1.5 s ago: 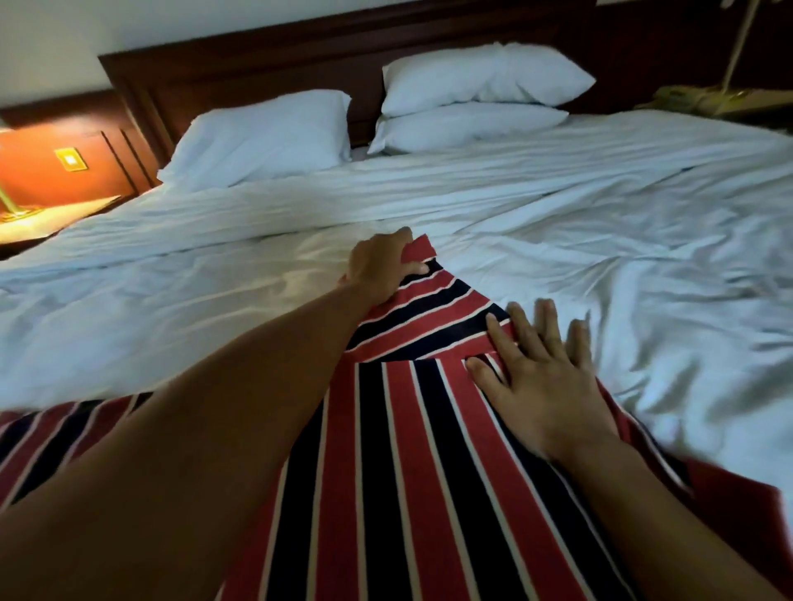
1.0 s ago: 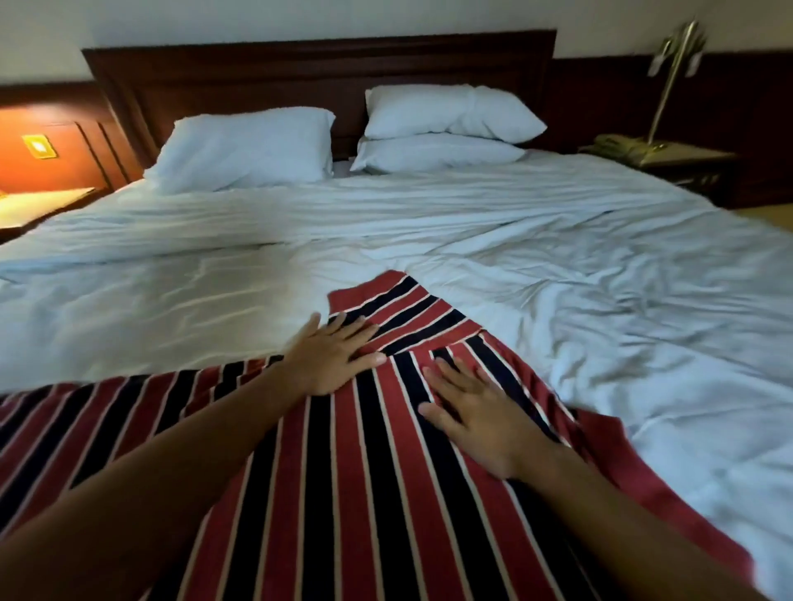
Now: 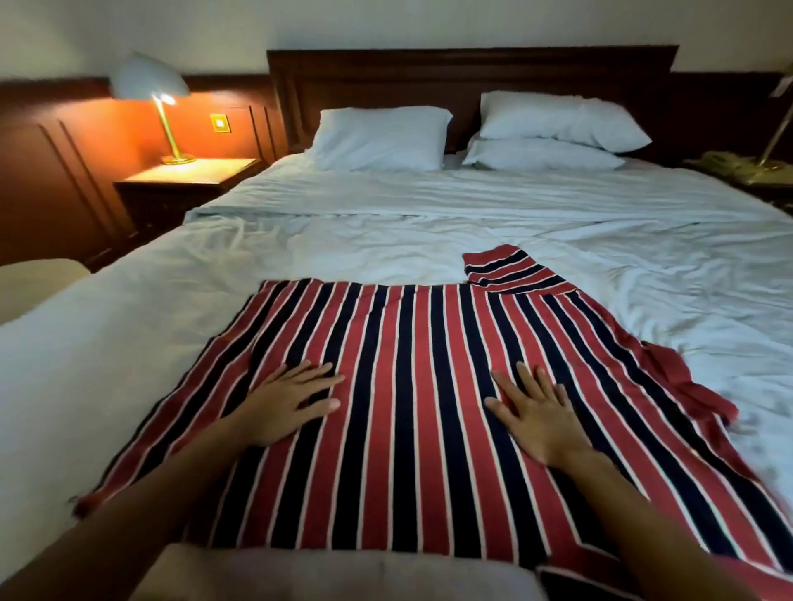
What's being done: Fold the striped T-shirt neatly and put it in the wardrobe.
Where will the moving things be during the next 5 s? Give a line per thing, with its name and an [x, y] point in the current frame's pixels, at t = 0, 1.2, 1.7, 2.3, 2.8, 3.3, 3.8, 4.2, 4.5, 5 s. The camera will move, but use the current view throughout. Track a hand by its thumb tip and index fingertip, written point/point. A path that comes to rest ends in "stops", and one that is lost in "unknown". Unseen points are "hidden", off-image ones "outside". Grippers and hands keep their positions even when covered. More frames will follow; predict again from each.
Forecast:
red and navy striped polo shirt: [428, 403] [414, 405] [414, 401] [402, 371] [389, 366] [391, 364] [388, 368] [385, 369] [389, 366] [396, 371]
left hand: [334, 402]/[343, 373] [259, 462]/[270, 414] [360, 398]/[354, 364] [372, 312]/[370, 288] [301, 279]/[287, 294] [301, 267]/[294, 265] [286, 298]/[261, 275] [261, 280]/[247, 284] [275, 284]/[265, 288] [329, 285]/[315, 266]
right hand: [491, 399]/[497, 365] [498, 422]/[504, 384] [441, 402]/[453, 367] [435, 304]/[442, 283] [446, 284]/[456, 282] [452, 281]/[461, 281] [441, 306]/[454, 281] [438, 317]/[442, 292] [439, 316]/[443, 291] [438, 317]/[449, 293]

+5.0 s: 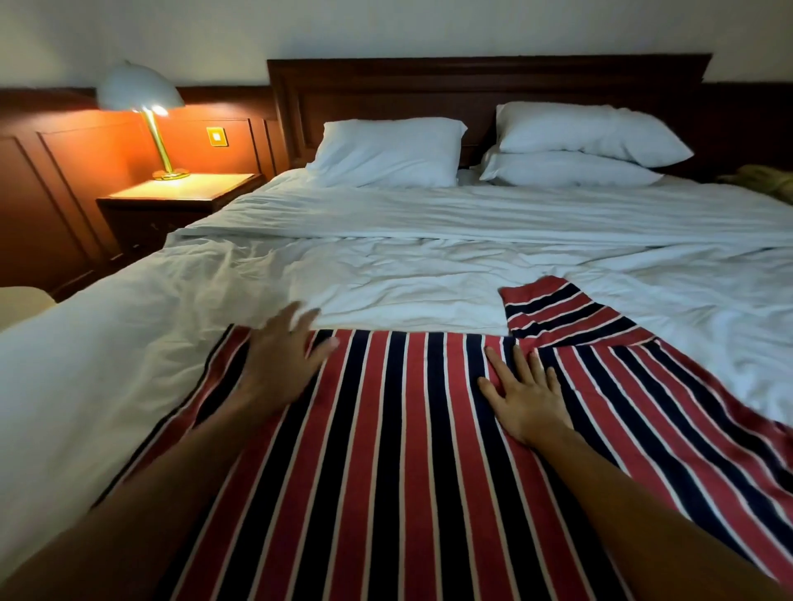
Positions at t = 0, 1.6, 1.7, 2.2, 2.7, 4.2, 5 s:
red and navy striped polo shirt: [428, 459] [485, 486] [475, 477] [489, 482] [516, 499] [520, 486] [497, 473]
left hand: [335, 339]/[316, 310] [142, 484]/[157, 483] unknown
right hand: [482, 380]/[493, 344] outside outside/[778, 452] [710, 487]/[687, 433] outside outside/[779, 502] [779, 559]/[761, 496]

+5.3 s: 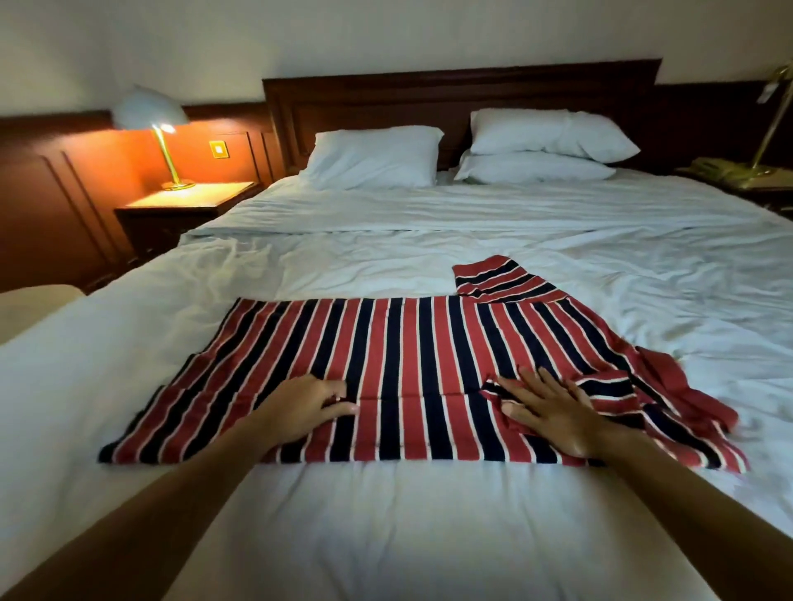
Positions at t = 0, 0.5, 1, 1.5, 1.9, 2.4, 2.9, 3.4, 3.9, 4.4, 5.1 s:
red and navy striped polo shirt: [421, 378] [397, 386] [400, 387] [408, 391] [412, 391] [435, 394] [431, 395] [436, 400] [433, 402] [421, 402] [400, 391]
left hand: [360, 406]/[340, 411] [343, 342]/[335, 310] [328, 311]/[320, 307] [237, 366]/[255, 347] [362, 376]/[365, 344] [530, 361]/[522, 331] [525, 340]/[523, 297] [523, 350]/[523, 316] [516, 354]/[515, 328] [475, 372]/[481, 356] [234, 357]/[210, 354]
right hand: [508, 400]/[495, 375] [429, 334]/[431, 307] [476, 314]/[491, 302] [597, 351]/[582, 342] [575, 368]/[547, 361] [572, 294]/[589, 258] [568, 332]/[577, 338] [586, 345]/[588, 326] [611, 341]/[577, 327] [529, 360]/[535, 363] [366, 395]/[378, 368]

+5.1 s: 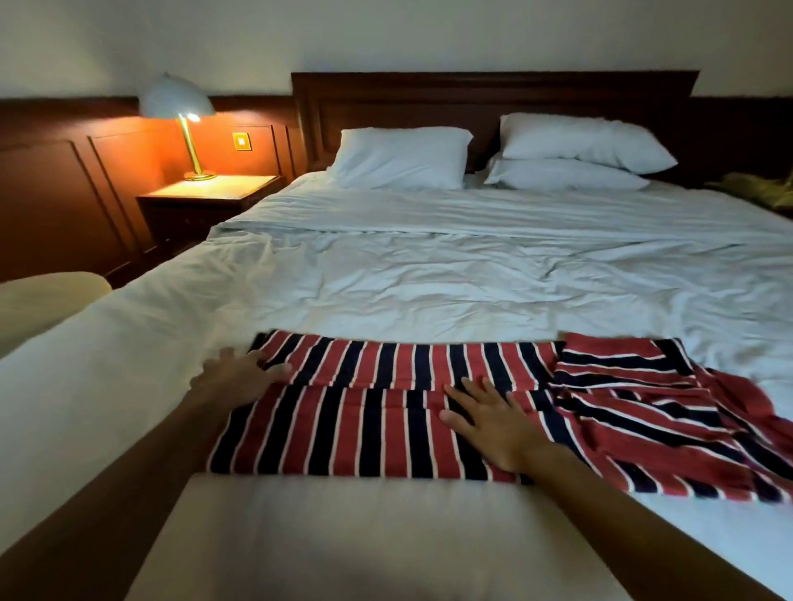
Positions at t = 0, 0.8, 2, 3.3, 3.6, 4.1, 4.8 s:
red and navy striped polo shirt: [471, 406] [534, 407] [607, 416] [597, 414] [608, 415] [613, 418] [587, 414]
left hand: [294, 361]/[263, 356] [349, 357]/[334, 321] [477, 450]/[460, 411] [491, 406]/[469, 369] [491, 487]/[485, 403] [418, 460]/[444, 435] [442, 378]/[428, 358]
right hand: [448, 411]/[445, 381] [467, 391]/[464, 366] [597, 470]/[592, 440] [532, 424]/[590, 454] [560, 426]/[599, 442] [613, 456]/[542, 430] [476, 382]/[473, 361]

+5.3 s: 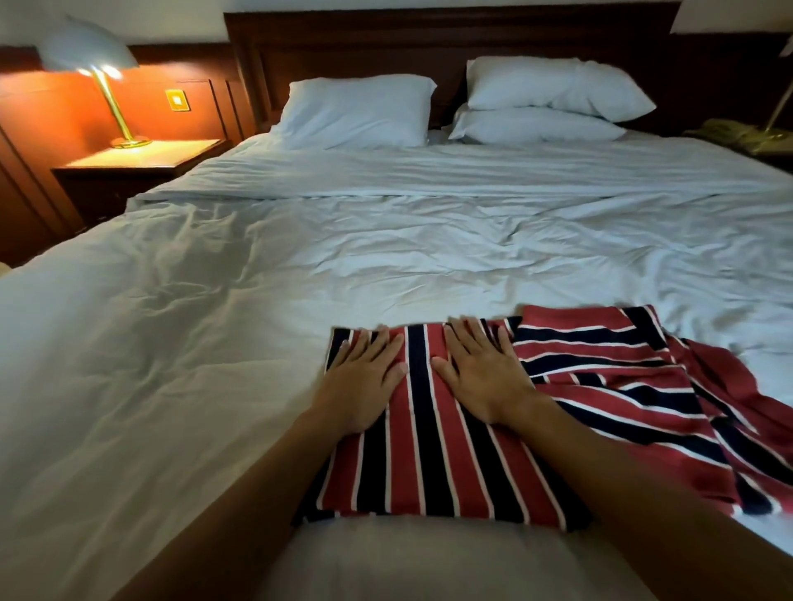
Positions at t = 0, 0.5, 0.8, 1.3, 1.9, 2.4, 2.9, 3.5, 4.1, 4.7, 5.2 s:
red and navy striped polo shirt: [539, 409] [532, 406] [533, 403] [526, 406] [421, 412] [410, 412] [410, 419] [486, 454] [499, 538] [500, 543] [494, 535]
left hand: [404, 361]/[398, 326] [404, 362]/[398, 333] [405, 363]/[401, 335] [391, 353]/[401, 347] [264, 304]/[326, 330] [348, 400]/[344, 372] [319, 393]/[322, 360] [422, 441]/[373, 433] [363, 514]/[355, 532] [346, 562]/outside [321, 588]/[318, 569]
right hand: [430, 357]/[447, 323] [657, 357]/[701, 349] [620, 359]/[644, 357] [609, 369]/[626, 348] [342, 288]/[337, 255] [446, 328]/[443, 303] [493, 325]/[504, 290] [607, 433]/[616, 400] [686, 584]/[700, 534] [692, 600]/outside outside

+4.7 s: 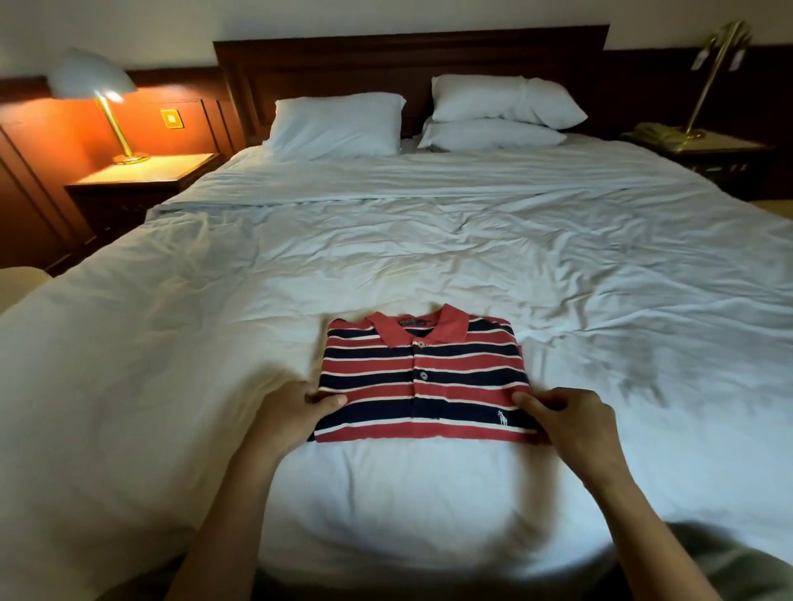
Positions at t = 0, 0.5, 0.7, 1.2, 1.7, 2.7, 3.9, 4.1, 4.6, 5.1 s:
left hand: [344, 396]/[328, 418] [331, 411]/[330, 405] [336, 384]/[335, 383] [339, 319]/[346, 323] [385, 324]/[386, 297] [380, 314]/[375, 297] [355, 317]/[352, 324] [354, 308]/[350, 321] [349, 341]/[351, 341] [346, 393]/[345, 396]
right hand: [515, 394]/[528, 415] [518, 409]/[509, 414] [517, 371]/[527, 377] [486, 324]/[493, 325] [444, 313]/[455, 300] [457, 305]/[453, 293] [474, 308]/[492, 325] [476, 307]/[486, 321] [484, 338]/[490, 331] [494, 382]/[499, 357]

